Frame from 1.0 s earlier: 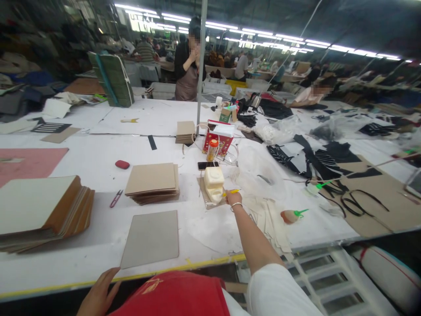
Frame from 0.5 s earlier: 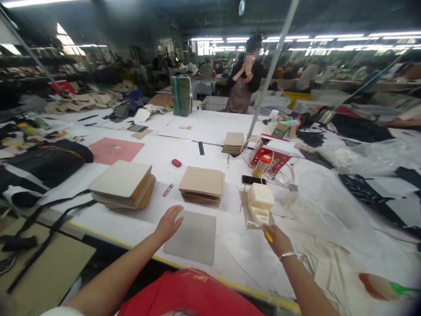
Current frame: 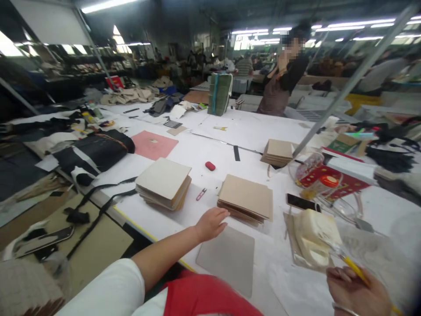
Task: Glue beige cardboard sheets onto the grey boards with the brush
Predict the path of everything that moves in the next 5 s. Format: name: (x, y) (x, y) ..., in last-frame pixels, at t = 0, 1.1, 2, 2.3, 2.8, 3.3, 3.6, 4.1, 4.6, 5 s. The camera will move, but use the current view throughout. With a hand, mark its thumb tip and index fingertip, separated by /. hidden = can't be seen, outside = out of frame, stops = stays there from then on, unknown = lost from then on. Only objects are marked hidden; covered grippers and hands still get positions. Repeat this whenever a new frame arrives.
yellow-handled glue brush: (353, 266) (219, 249) (253, 279) (267, 291) (293, 251) (271, 221) (271, 227) (267, 276) (256, 265) (255, 262)
beige cardboard sheet: (245, 194) (245, 194) (245, 194) (245, 194) (245, 196) (244, 183) (225, 186) (233, 251) (227, 249) (226, 248)
left hand: (225, 224)/(229, 215) (215, 291)/(221, 280) (216, 288)/(224, 282) (220, 287)/(227, 279) (247, 212)/(253, 200) (239, 194)/(241, 193) (224, 203)/(220, 195) (211, 242)/(210, 244) (206, 247)/(202, 253) (206, 246)/(201, 253)
right hand: (359, 270)/(362, 277) (214, 246)/(213, 249) unknown

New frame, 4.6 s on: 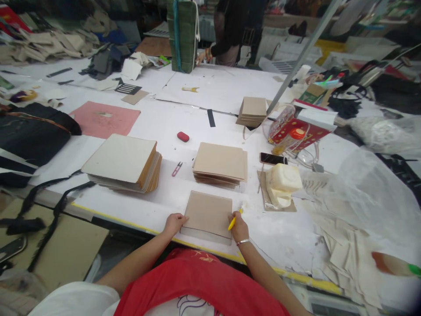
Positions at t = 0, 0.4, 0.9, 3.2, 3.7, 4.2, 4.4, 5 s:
yellow-handled glue brush: (235, 219) (234, 218) (232, 217) (305, 257) (278, 248) (236, 221) (233, 217) (230, 204)
off-white fabric strip: hidden hidden hidden (310, 249) (257, 246) (211, 213) (209, 209) (210, 197)
right hand: (231, 217)/(232, 217) (230, 217)/(231, 217) (230, 217)/(231, 216) (306, 252)/(304, 250) (265, 247)/(269, 244) (230, 222)/(231, 220) (227, 219)/(228, 216) (227, 202)/(230, 199)

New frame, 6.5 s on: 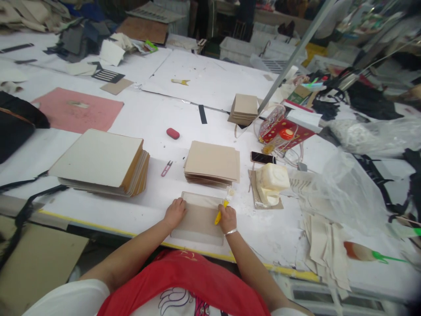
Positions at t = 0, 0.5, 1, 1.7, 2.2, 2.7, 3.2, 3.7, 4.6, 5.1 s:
yellow-handled glue brush: (221, 212) (274, 250) (242, 226) (223, 230) (254, 203) (209, 144) (250, 153) (271, 222) (237, 234) (227, 228)
grey board: (98, 158) (98, 158) (104, 163) (198, 214) (196, 235) stops
beige cardboard sheet: (211, 160) (211, 160) (211, 160) (211, 160) (211, 160) (211, 160) (211, 160) (212, 164) (202, 216) (200, 213)
left hand: (186, 210)/(185, 207) (185, 212)/(191, 206) (102, 193)/(103, 181) (190, 248)/(195, 235) (200, 234)/(205, 222) (220, 191)/(222, 174) (221, 181)/(223, 173) (217, 182)/(217, 181) (175, 219)/(176, 222) (177, 214)/(177, 218)
right hand: (223, 212)/(219, 207) (278, 254)/(275, 244) (237, 221)/(239, 213) (219, 229)/(219, 226) (250, 198)/(245, 189) (204, 141)/(205, 147) (244, 151)/(243, 151) (264, 218)/(262, 206) (230, 231)/(232, 230) (224, 226)/(223, 226)

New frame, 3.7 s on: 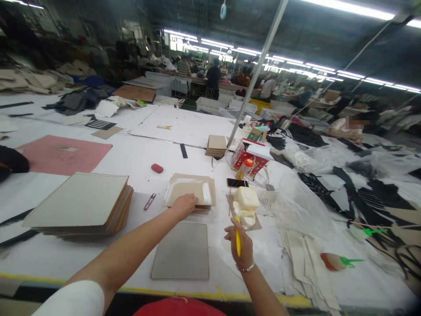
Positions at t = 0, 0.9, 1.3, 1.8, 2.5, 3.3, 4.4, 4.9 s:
yellow-handled glue brush: (237, 233) (216, 256) (209, 254) (207, 253) (206, 251) (180, 224) (236, 256) (232, 256)
beige cardboard sheet: (189, 190) (183, 245) stops
off-white fabric strip: hidden hidden hidden hidden hidden hidden (230, 247) (212, 253)
left hand: (193, 205)/(194, 204) (155, 249)/(156, 253) (158, 247)/(158, 252) (158, 247)/(156, 253) (157, 249)/(155, 251) (162, 251)/(168, 246) (172, 253)/(176, 244) (200, 259)/(199, 237)
right hand: (231, 231)/(230, 221) (209, 254)/(212, 254) (206, 252)/(205, 253) (206, 252)/(205, 252) (206, 253)/(204, 251) (178, 221)/(176, 223) (235, 258)/(233, 251) (227, 257)/(226, 252)

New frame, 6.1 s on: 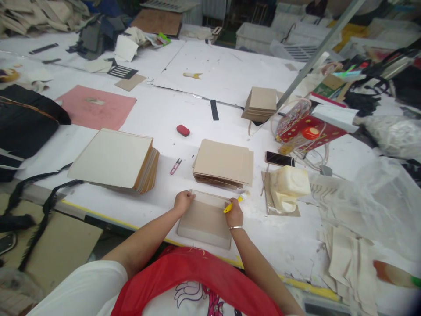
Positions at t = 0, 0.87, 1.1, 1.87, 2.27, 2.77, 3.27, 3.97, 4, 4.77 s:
yellow-handled glue brush: (232, 205) (231, 203) (241, 204) (237, 221) (235, 230) (237, 217) (204, 200) (234, 240) (233, 246) (278, 241)
off-white fabric strip: (210, 200) (209, 201) (209, 201) (212, 212) hidden hidden hidden hidden hidden hidden
grey board: (112, 158) (112, 158) (112, 158) (159, 201) (207, 219) stops
left hand: (194, 195)/(191, 200) (192, 196)/(189, 199) (180, 197)/(179, 195) (179, 236)/(188, 230) (208, 251)/(214, 240) (204, 246)/(208, 238) (203, 243)/(206, 239) (204, 245)/(209, 239) (205, 245)/(209, 239) (225, 180)/(229, 166)

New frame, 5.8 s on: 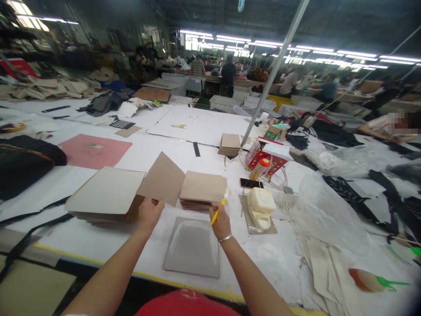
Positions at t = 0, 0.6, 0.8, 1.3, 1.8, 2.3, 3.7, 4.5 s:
yellow-handled glue brush: (218, 211) (216, 247) (223, 257) (220, 245) (219, 246) (219, 246) (192, 222) (267, 265)
beige cardboard sheet: (162, 179) (188, 234) (196, 244) (194, 239) (192, 240) (194, 238) (192, 243) (192, 243)
left hand: (164, 200)/(162, 198) (163, 245)/(163, 244) (169, 249)/(168, 252) (169, 248)/(168, 254) (170, 247)/(168, 255) (171, 246)/(168, 253) (179, 252)/(186, 246) unknown
right hand: (212, 210)/(214, 206) (211, 244)/(211, 242) (219, 255)/(219, 253) (216, 244)/(216, 244) (216, 245)/(216, 244) (216, 245)/(216, 243) (188, 219)/(187, 221) (264, 257)/(263, 253)

